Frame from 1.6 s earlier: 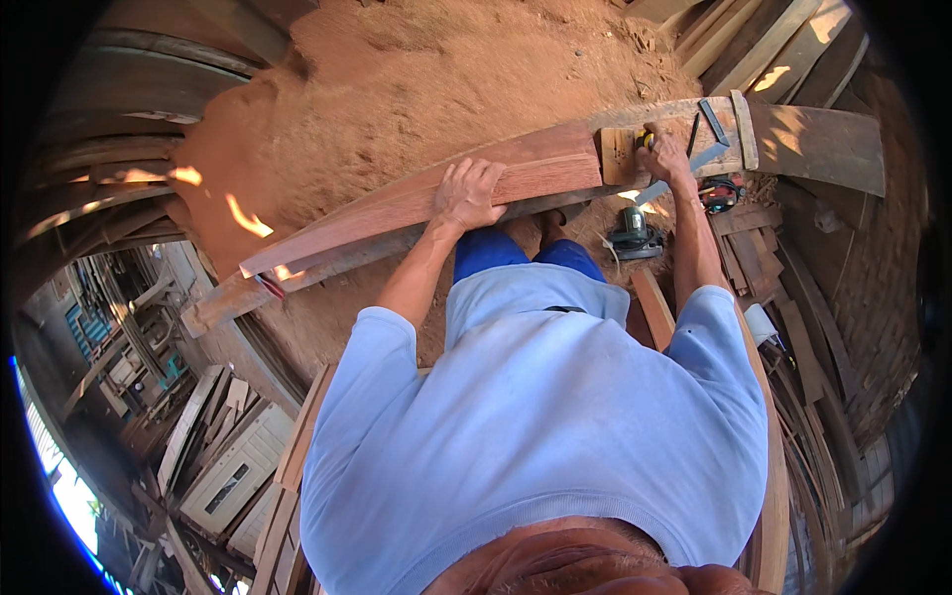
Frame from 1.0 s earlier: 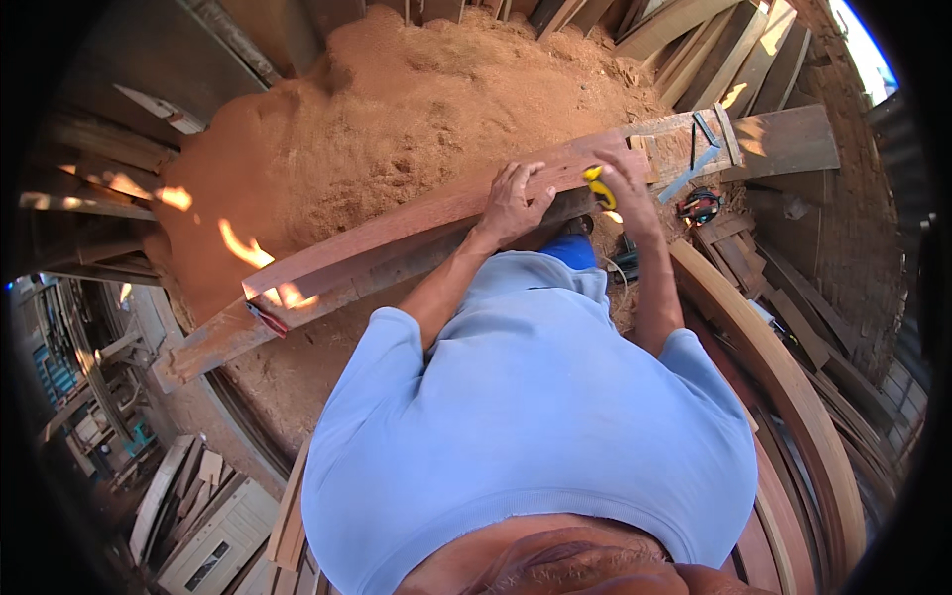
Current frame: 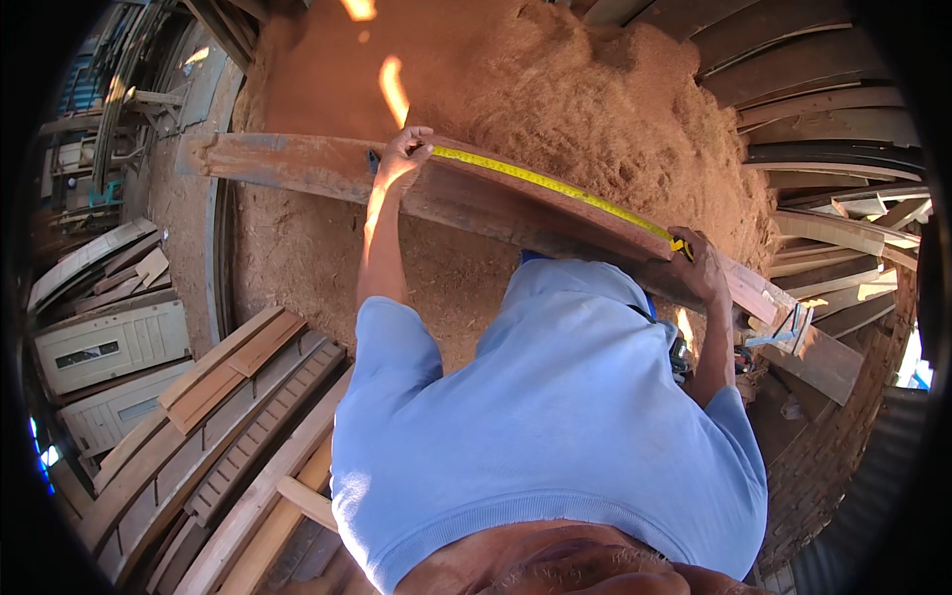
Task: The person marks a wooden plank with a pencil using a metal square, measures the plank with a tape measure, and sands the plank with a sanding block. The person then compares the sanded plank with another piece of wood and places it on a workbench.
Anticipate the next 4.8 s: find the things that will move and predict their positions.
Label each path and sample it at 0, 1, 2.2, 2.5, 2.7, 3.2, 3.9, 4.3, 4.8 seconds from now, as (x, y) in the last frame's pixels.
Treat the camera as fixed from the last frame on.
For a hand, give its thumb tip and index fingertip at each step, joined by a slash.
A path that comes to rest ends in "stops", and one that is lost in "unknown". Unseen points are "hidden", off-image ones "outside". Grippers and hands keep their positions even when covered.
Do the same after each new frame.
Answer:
yellow and black tape measure: (681, 245) (650, 232) (656, 242) (727, 296) (757, 318) (752, 314) (756, 303) (737, 289) (734, 285)
left hand: (435, 146)/(432, 136) (431, 141)/(431, 136) (405, 140)/(401, 138) (394, 135)/(389, 132) (387, 137)/(383, 133) (383, 136)/(378, 131) (415, 150)/(408, 145) (430, 146)/(425, 139) (431, 145)/(426, 140)
right hand: (672, 255)/(672, 231) (645, 239)/(646, 220) (653, 250)/(659, 226) (721, 301)/(730, 279) (747, 324)/(758, 303) (748, 327)/(758, 307) (746, 318)/(750, 299) (738, 308)/(739, 289) (737, 307)/(739, 290)

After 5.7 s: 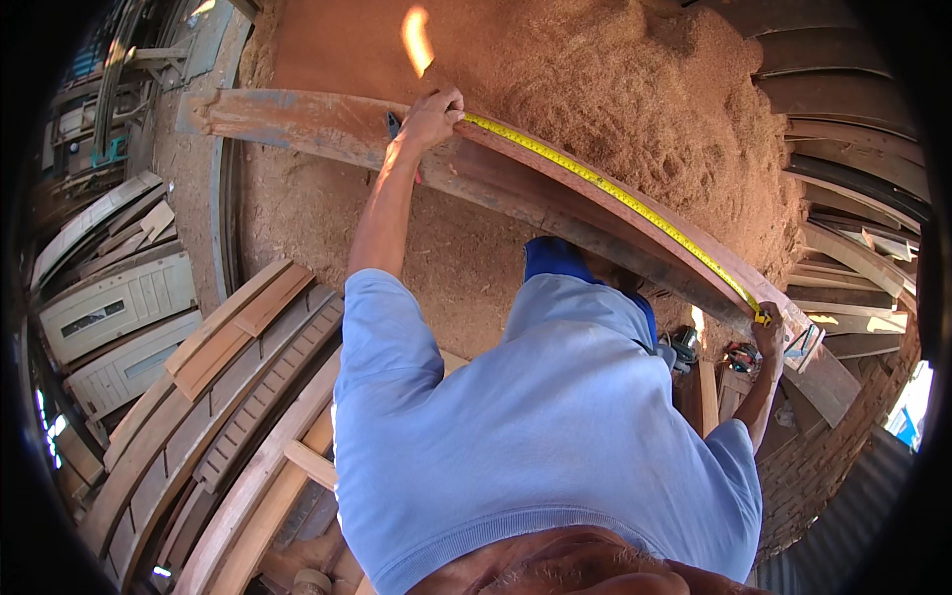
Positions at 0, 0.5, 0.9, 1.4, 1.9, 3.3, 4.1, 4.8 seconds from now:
yellow and black tape measure: (762, 315) (761, 315) (762, 314) (763, 321) (764, 324) (730, 317) (777, 334) (784, 337)
left hand: (460, 114)/(453, 108) (458, 114)/(453, 108) (457, 115)/(453, 108) (458, 111)/(452, 107) (411, 104)/(409, 99) (644, 203)/(645, 196) (642, 240)/(666, 218) (648, 240)/(672, 222)
right hand: (757, 326)/(761, 307) (757, 326)/(761, 307) (757, 326)/(761, 307) (752, 325)/(757, 309) (753, 332)/(766, 312) (718, 323)/(727, 298) (775, 326)/(779, 330) (752, 322)/(739, 319)

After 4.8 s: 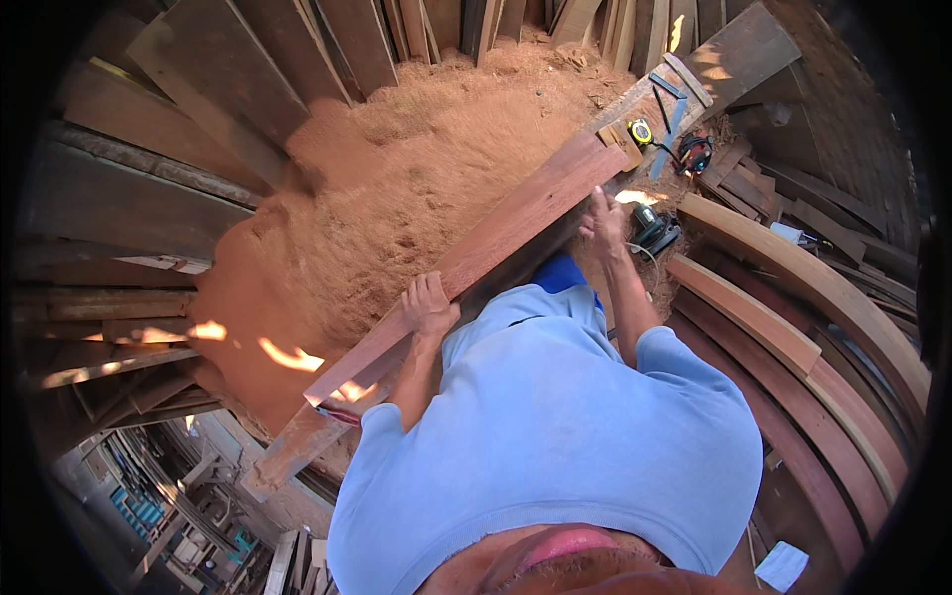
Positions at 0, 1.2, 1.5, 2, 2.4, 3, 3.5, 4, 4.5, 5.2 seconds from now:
long reddish wooden plank: (469, 259) (487, 280) (491, 266) (473, 256) (476, 254) (478, 249) (477, 246) (449, 309) (465, 288) (483, 249)
brown sanding block: (620, 146) (620, 146) (620, 146) (620, 146) (620, 146) (615, 147) (645, 165) (477, 286) (502, 320) (597, 194)
left hand: (449, 301)/(438, 275) (435, 317)/(418, 309) (424, 339)/(426, 312) (414, 332)/(400, 305) (436, 321)/(413, 279) (464, 296)/(449, 265) (469, 286)/(446, 257) (463, 234)/(479, 233) (496, 268)/(489, 245) (477, 286)/(461, 258)
right hand: (593, 188)/(596, 193) (553, 238)/(554, 231) (556, 228)/(542, 217) (540, 213)/(536, 215) (619, 193)/(631, 190) (614, 174)/(629, 142) (643, 186)/(666, 160) (491, 314)/(508, 268) (532, 280)/(513, 259) (584, 186)/(606, 185)

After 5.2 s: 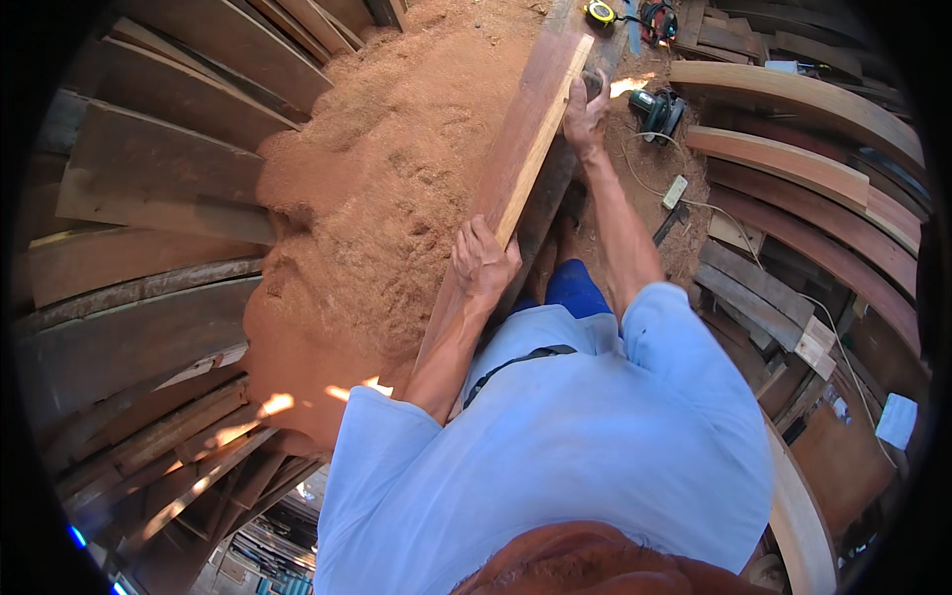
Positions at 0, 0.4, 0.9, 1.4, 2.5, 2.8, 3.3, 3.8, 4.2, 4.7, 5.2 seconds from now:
long reddish wooden plank: (498, 201) (501, 198) (506, 194) (505, 192) (490, 218) (492, 210) (471, 276) (461, 279) (456, 288) (470, 272) (488, 240)
brown sanding block: (589, 89) (577, 74) (598, 36) (617, 10) (518, 213) (590, 70) (579, 95) (536, 173) (444, 398) (460, 370) (542, 173)
left hand: (510, 242)/(480, 220) (507, 243)/(479, 222) (508, 249)/(481, 223) (505, 248)/(478, 224) (501, 230)/(480, 213) (508, 228)/(484, 214) (501, 217)/(487, 210) (486, 242)/(470, 234) (457, 318)/(443, 317) (454, 319)/(442, 320) (452, 331)/(444, 326)
right hand: (571, 89)/(592, 80) (568, 86)/(582, 78) (585, 51)/(597, 49) (595, 24)/(610, 30) (529, 177)/(555, 160) (586, 56)/(608, 53) (588, 45)/(600, 45) (551, 104)/(566, 94) (488, 277)/(514, 255) (499, 246)/(521, 224) (565, 105)/(579, 102)

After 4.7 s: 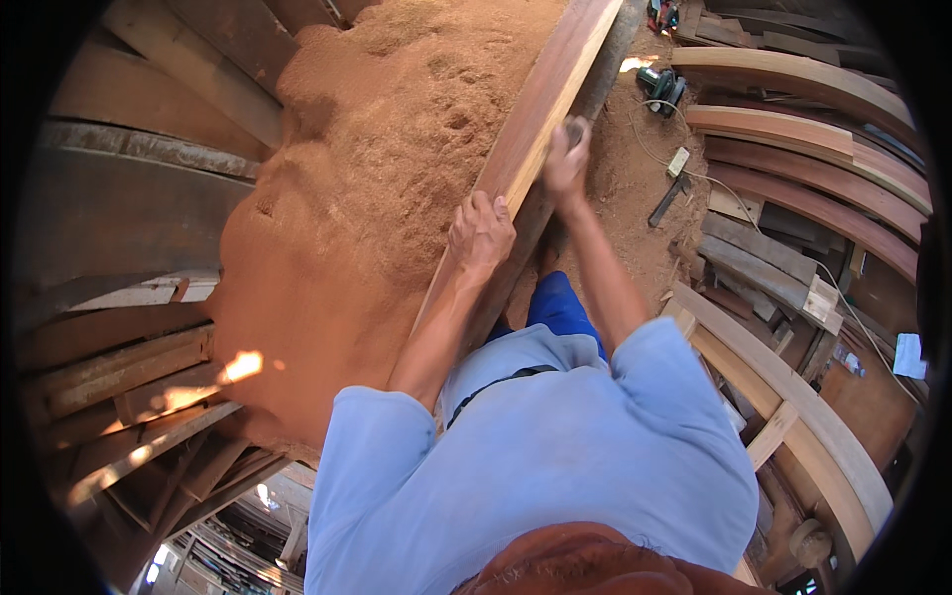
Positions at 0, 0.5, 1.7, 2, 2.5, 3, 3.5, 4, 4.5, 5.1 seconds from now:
long reddish wooden plank: (528, 134) (537, 124) (515, 169) (509, 170) (516, 159) (523, 137) (522, 148) (526, 120) (531, 141) (521, 148)
brown sanding block: (573, 135) (624, 30) (531, 224) (539, 201) (530, 209) (572, 111) (610, 45) (551, 126) (557, 297) (539, 300)
left hand: (498, 201)/(481, 207) (493, 218)/(480, 218) (471, 268)/(457, 270) (466, 269)/(456, 272) (466, 265)/(456, 267) (459, 267)/(450, 269) (460, 277)/(452, 278) (453, 265)/(445, 265) (433, 302)/(433, 294) (427, 311)/(426, 301)
right hand: (552, 123)/(568, 114) (606, 24)/(615, 27) (512, 219)/(537, 204) (519, 196)/(546, 179) (519, 195)/(545, 180) (552, 109)/(574, 101) (593, 40)/(606, 43) (543, 124)/(563, 112) (557, 285)/(562, 272) (540, 288)/(544, 275)

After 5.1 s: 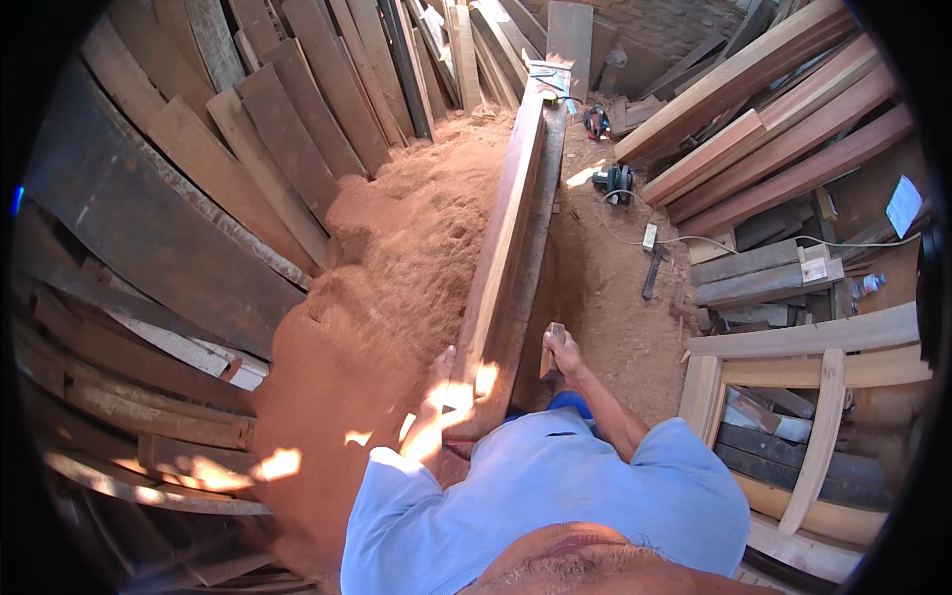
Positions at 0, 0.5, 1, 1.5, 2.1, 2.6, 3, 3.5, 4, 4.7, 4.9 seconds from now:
long reddish wooden plank: (506, 231) (501, 244) (497, 262) (513, 269) (519, 259) (514, 276) (519, 277) (509, 293) (508, 297) (510, 275) (510, 273)
brown sanding block: (550, 348) (542, 331) (537, 364) (528, 383) (524, 368) (534, 331) (549, 258) (522, 386) (523, 388) (530, 377) (510, 381)
left hand: (456, 375)/(456, 371) (459, 384)/(457, 380) (465, 402)/(461, 396) (477, 400)/(472, 393) (501, 383)/(495, 371) (501, 383)/(494, 369) (503, 386)/(496, 371) (500, 376)/(493, 354) stops
right hand: (547, 333)/(551, 329) (538, 318)/(539, 312) (527, 352)/(528, 344) (518, 361)/(517, 360) (518, 362)/(531, 339) (521, 329)/(537, 311) (536, 252)/(551, 241) (515, 381)/(521, 366) (513, 384)/(522, 370) (523, 381)/(540, 359) (509, 370)/(520, 351)

